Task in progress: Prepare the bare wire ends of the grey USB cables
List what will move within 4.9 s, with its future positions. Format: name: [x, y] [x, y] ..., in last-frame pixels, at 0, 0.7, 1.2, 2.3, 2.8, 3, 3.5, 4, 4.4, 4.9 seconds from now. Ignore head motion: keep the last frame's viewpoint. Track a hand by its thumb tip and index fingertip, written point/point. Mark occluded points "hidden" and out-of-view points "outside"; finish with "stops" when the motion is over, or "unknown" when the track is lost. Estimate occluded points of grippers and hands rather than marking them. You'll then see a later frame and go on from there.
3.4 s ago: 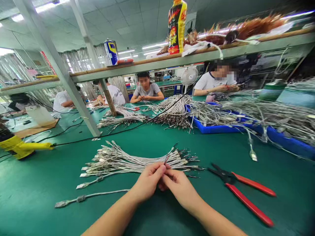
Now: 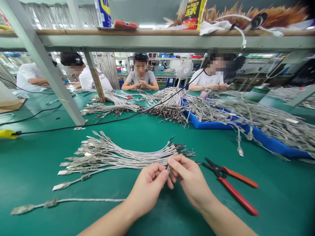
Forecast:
grey USB cable: [113, 200] [117, 196] [120, 195] [114, 201] [112, 201] [115, 197] [111, 200] [99, 209] [96, 211] [99, 212]
left hand: [170, 168]/[170, 178] [166, 164]/[164, 173] [170, 166]/[165, 175] [170, 166]/[170, 176] [171, 171]/[172, 172] [167, 165]/[168, 171] [167, 164]/[166, 174] [165, 163]/[167, 177] [164, 162]/[162, 175] [167, 164]/[166, 171]
right hand: [168, 158]/[170, 166] [166, 160]/[165, 169] [165, 163]/[164, 169] [168, 157]/[170, 163] [171, 157]/[173, 165] [181, 151]/[169, 158] [167, 161]/[167, 165] [169, 163]/[170, 169] [197, 143]/[203, 149] [170, 160]/[167, 159]

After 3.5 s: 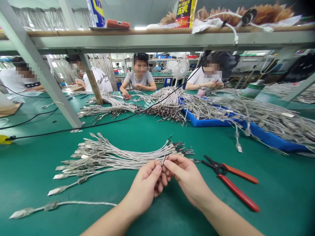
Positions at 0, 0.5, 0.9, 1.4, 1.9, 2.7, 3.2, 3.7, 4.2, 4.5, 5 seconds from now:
grey USB cable: [107, 203] [94, 213] [91, 215] [94, 217] [78, 232] [163, 164] [88, 228] [86, 228] [164, 165] [163, 164] [90, 225]
left hand: [165, 163]/[164, 174] [162, 162]/[164, 176] [162, 161]/[160, 174] [165, 163]/[164, 170] [166, 168]/[167, 175] [167, 162]/[162, 172] [165, 160]/[161, 167] [168, 161]/[162, 167] [165, 162]/[162, 172] [165, 161]/[161, 170] [163, 160]/[159, 168]
right hand: [164, 160]/[165, 164] [166, 162]/[168, 168] [194, 140]/[200, 146] [168, 159]/[164, 158] [162, 163]/[168, 176] [165, 157]/[167, 167] [163, 162]/[159, 162] [163, 163]/[160, 163] [165, 159]/[162, 162] stops

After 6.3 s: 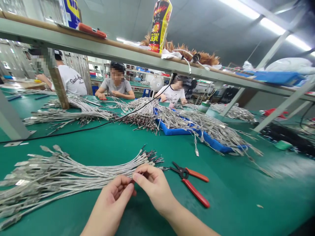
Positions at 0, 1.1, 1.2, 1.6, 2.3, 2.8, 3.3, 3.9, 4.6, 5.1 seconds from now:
grey USB cable: [133, 182] outside outside outside outside outside outside outside outside [131, 187]
left hand: [136, 182]/[135, 187] [132, 183]/[135, 182] [133, 182]/[135, 185] [132, 182]/[135, 188] [132, 173]/[130, 179] [137, 179]/[135, 185] [137, 179]/[132, 186] [138, 180]/[135, 186] [135, 186]/[135, 185] [129, 188]/[132, 194]
right hand: [134, 174]/[134, 177] [136, 173]/[138, 181] [134, 175]/[137, 182] [136, 176]/[140, 183] [129, 177]/[130, 175] [132, 175]/[136, 190] [133, 173]/[134, 180] [134, 172]/[134, 178] [134, 182]/[135, 183] [135, 189]/[133, 193]

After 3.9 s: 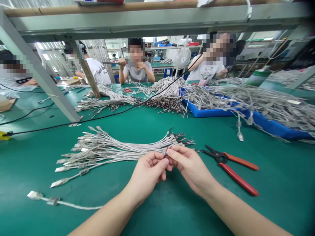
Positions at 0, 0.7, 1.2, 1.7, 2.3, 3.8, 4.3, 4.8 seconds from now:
grey USB cable: [96, 208] [88, 214] [163, 163] [162, 164] [87, 212] [100, 203] [106, 201] [96, 205]
left hand: [170, 158]/[168, 162] [168, 162]/[168, 162] [161, 164]/[164, 169] [159, 164]/[161, 170] [160, 162]/[160, 167] [168, 156]/[167, 164] [167, 152]/[165, 158] [169, 157]/[168, 165]
right hand: [167, 150]/[167, 155] [167, 159]/[167, 160] [167, 165]/[165, 168] [166, 164]/[163, 168] [165, 161]/[165, 167] [164, 151]/[165, 161] [165, 151]/[161, 154] [165, 152]/[163, 154]

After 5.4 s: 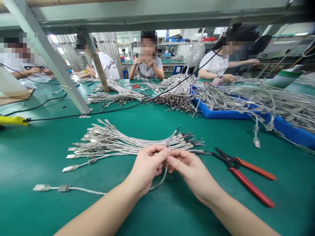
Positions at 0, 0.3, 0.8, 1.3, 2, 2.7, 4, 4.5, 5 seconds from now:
grey USB cable: [102, 193] [96, 197] [96, 197] [96, 197] [95, 198] [93, 201] [89, 202] [106, 195] [105, 198]
left hand: [173, 148]/[170, 154] [168, 145]/[165, 151] [171, 148]/[168, 153] [173, 149]/[172, 157] [170, 147]/[166, 153] [167, 145]/[168, 151] [168, 144]/[167, 149] [180, 156]/[175, 161] [176, 153]/[177, 156]
right hand: [167, 155]/[166, 159] [168, 158]/[168, 164] [168, 157]/[168, 165] [168, 155]/[167, 161] [167, 155]/[169, 165] [167, 154]/[165, 160] [165, 155]/[164, 163] [176, 147]/[177, 154] [176, 148]/[178, 150]

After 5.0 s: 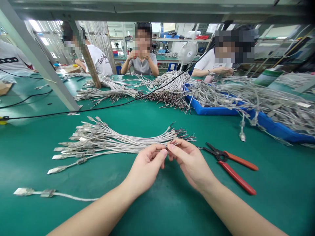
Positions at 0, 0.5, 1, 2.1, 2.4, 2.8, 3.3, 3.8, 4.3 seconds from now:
grey USB cable: [94, 199] [87, 204] [88, 202] [85, 202] [89, 199] [90, 197] [88, 197] [92, 194] [101, 190]
left hand: [168, 149]/[170, 152] [169, 151]/[176, 154] [168, 152]/[168, 157] [169, 156]/[175, 159] [168, 154]/[172, 159] [167, 154]/[168, 158] [166, 153]/[168, 156] [167, 149]/[169, 154] [169, 148]/[165, 155]
right hand: [168, 144]/[170, 147] [165, 146]/[165, 152] [168, 144]/[167, 149] [166, 152]/[167, 154] [167, 147]/[168, 152] [170, 144]/[172, 147] [174, 143]/[175, 146] [171, 147]/[169, 146] [167, 149]/[166, 150]

